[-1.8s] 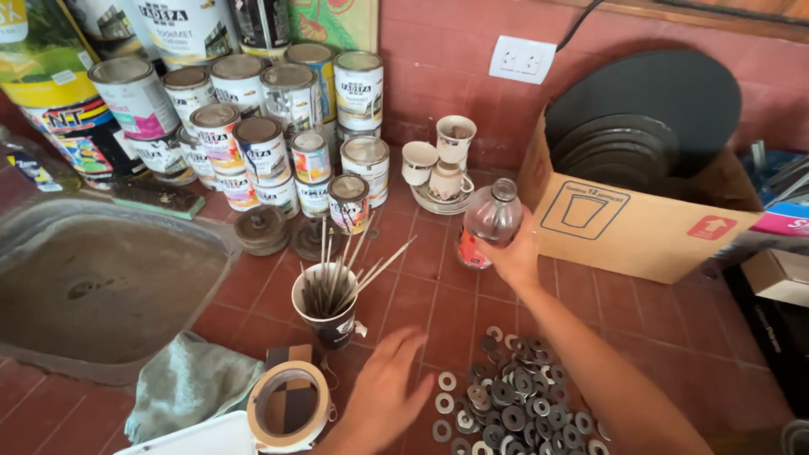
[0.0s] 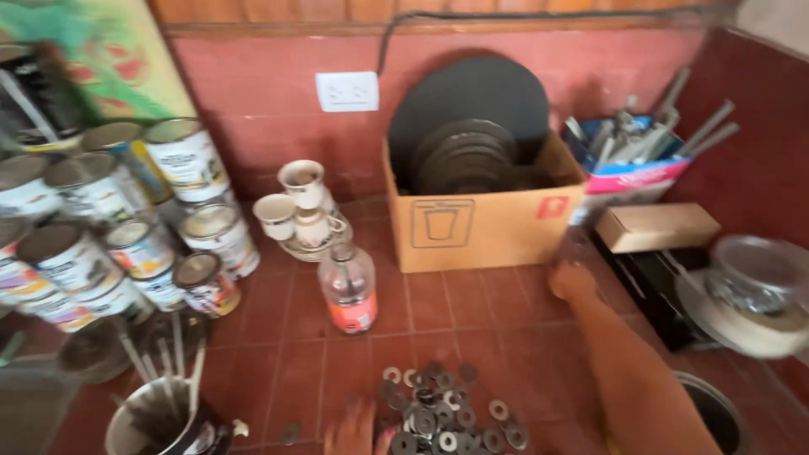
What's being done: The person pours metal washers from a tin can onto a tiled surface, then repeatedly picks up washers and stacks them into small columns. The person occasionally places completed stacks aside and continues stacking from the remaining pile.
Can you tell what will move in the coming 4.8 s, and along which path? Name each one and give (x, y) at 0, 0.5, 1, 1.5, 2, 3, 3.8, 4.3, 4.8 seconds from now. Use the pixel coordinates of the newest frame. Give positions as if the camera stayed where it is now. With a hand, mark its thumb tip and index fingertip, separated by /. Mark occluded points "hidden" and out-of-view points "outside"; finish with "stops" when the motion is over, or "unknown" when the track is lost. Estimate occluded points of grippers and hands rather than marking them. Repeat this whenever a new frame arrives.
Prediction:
open yellow tin can: (703, 417) (703, 417) (703, 417) (703, 417) (703, 417) (644, 419) outside outside outside
right hand: (550, 265)/(562, 266) (564, 260)/(580, 221) (567, 272)/(569, 273) (484, 408)/(501, 399) outside/(498, 450) outside outside outside outside

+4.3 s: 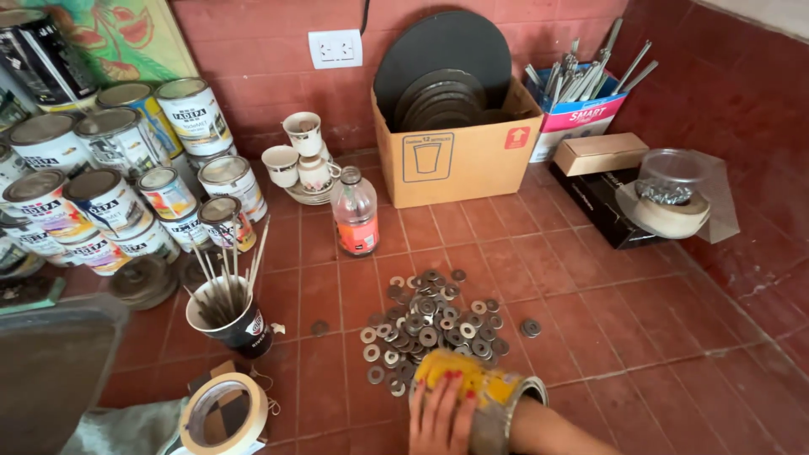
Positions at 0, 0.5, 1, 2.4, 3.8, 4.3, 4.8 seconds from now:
open yellow tin can: (478, 397) (451, 388) (475, 381) (577, 256) stops
small stack of metal washers: hidden hidden hidden hidden (455, 419) (481, 415) (488, 440)
dark metal washer: (530, 327) (530, 327) (530, 327) (510, 338) (534, 333) (542, 342) (542, 342)
left hand: (474, 411)/(470, 394) (450, 394)/(446, 373) (511, 407)/(465, 360) (449, 433)/(421, 401) (446, 421)/(459, 413) (466, 422)/(473, 415) (473, 443)/(480, 429)
right hand: (464, 409)/(450, 392) (479, 408)/(454, 388) (549, 383)/(513, 387) (517, 357)/(504, 334) (527, 337)/(536, 328) (491, 435)/(487, 398) outside/(486, 428)

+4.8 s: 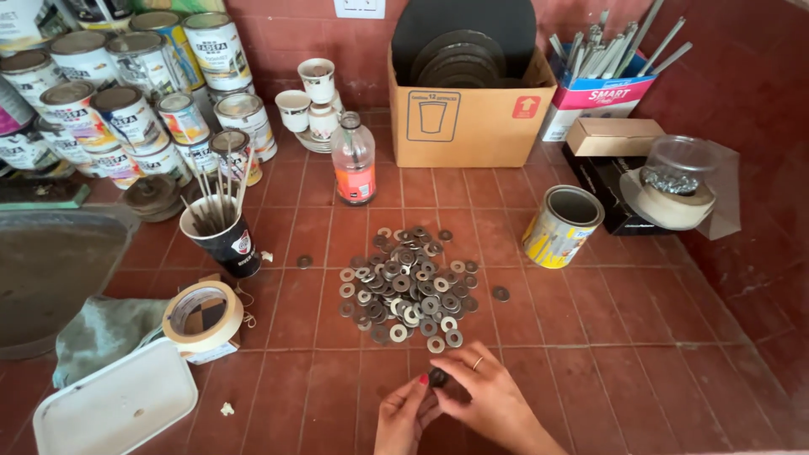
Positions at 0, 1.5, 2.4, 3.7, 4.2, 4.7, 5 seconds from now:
small stack of metal washers: (436, 377) (404, 280) (409, 300) (422, 308) stops
grey metal washer: (478, 365) (478, 365) (478, 365) (426, 305) hidden hidden hidden
left hand: (425, 381)/(436, 371) (403, 290)/(404, 266) (407, 308)/(414, 288) (423, 314)/(430, 298) (416, 313)/(421, 294) stops
right hand: (437, 387)/(431, 360) (497, 300)/(512, 292) (464, 336)/(464, 316) (426, 322)/(427, 276) (464, 335)/(466, 323) (456, 352)/(461, 343) (455, 348)/(460, 330)

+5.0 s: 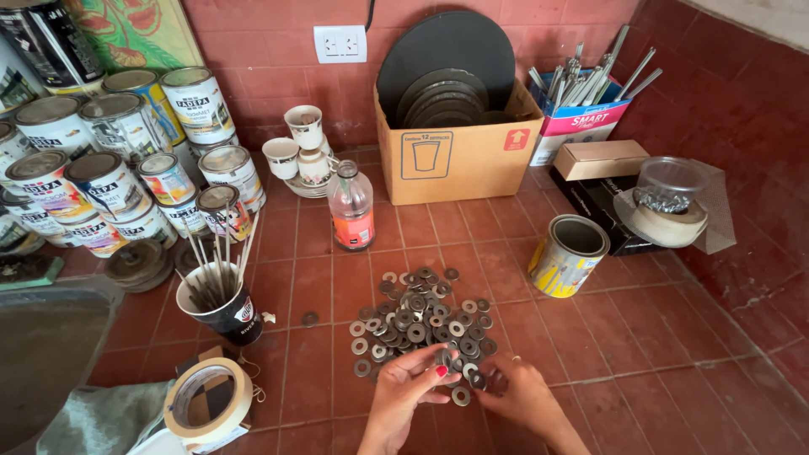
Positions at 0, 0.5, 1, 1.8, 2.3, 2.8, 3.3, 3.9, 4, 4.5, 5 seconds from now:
small stack of metal washers: (444, 361) (452, 368) (454, 375) (437, 367) (438, 366) (450, 367) (446, 372) (437, 368) (435, 365) (427, 362) (434, 364)
left hand: (442, 366)/(445, 343) (450, 373)/(454, 353) (453, 378)/(459, 358) (441, 375)/(443, 354) (441, 373)/(443, 353) (449, 378)/(449, 356) (448, 383)/(447, 360) (441, 375)/(440, 352) (441, 373)/(438, 352) (433, 369)/(431, 348) (439, 373)/(437, 351)
right hand: (479, 395)/(482, 374) (461, 384)/(459, 355) (456, 397)/(449, 343) (471, 379)/(479, 368) (470, 383)/(475, 367) (460, 384)/(465, 333) (455, 388)/(456, 338) (491, 359)/(488, 346) (481, 362)/(477, 346) (468, 355)/(464, 340) (465, 366)/(465, 333)

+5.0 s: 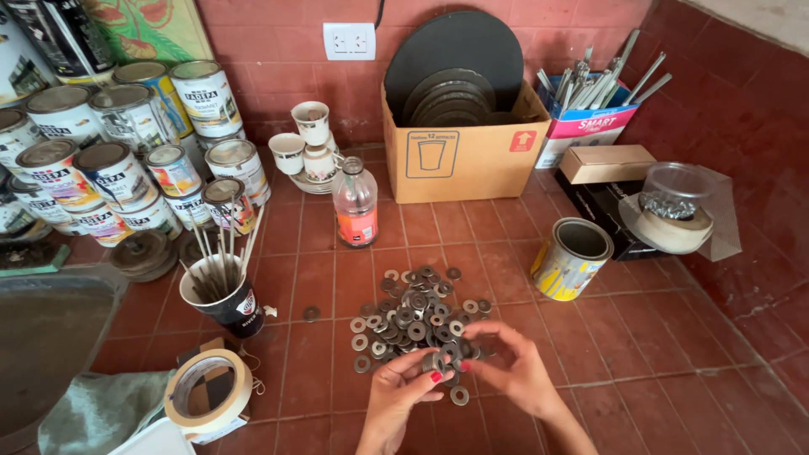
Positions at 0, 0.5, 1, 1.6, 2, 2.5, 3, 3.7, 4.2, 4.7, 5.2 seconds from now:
small stack of metal washers: (435, 363) (444, 373) (447, 381) (431, 367) (430, 368) (440, 368) (435, 372) (428, 364) (433, 367) (439, 369) (442, 369)
right hand: (465, 366)/(467, 333) (451, 391)/(449, 358) (447, 395)/(435, 369) (449, 365)/(451, 346) (447, 366)/(450, 351) (458, 376)/(455, 339) (446, 389)/(441, 347) (449, 388)/(449, 370) (464, 363)/(466, 322) (445, 387)/(434, 356) (439, 387)/(424, 354)

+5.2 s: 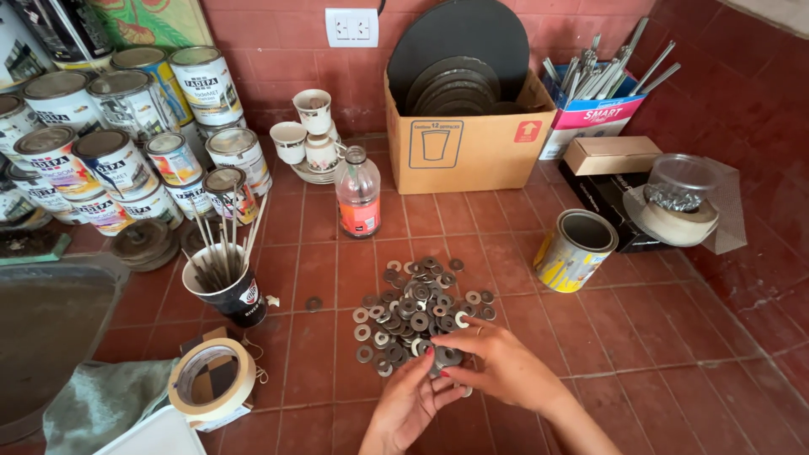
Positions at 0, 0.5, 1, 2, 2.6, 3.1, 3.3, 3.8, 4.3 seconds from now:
small stack of metal washers: (445, 358) (436, 362) (445, 365) (425, 375) (414, 383) (418, 387) (427, 395) (453, 389) (527, 309)
left hand: (434, 353)/(446, 353) (442, 359)/(448, 346) (451, 367)/(451, 367) (427, 374)/(434, 380) (414, 387)/(418, 384) (418, 394)/(422, 387) (427, 397)/(432, 389) (434, 398)/(449, 387) (434, 408)/(437, 396)
right hand: (442, 376)/(428, 342) (437, 380)/(423, 347) (448, 382)/(441, 358) (460, 347)/(461, 333) (442, 378)/(437, 345) (422, 407)/(407, 377) (426, 408)/(401, 384) (452, 404)/(449, 401) (533, 316)/(521, 311)

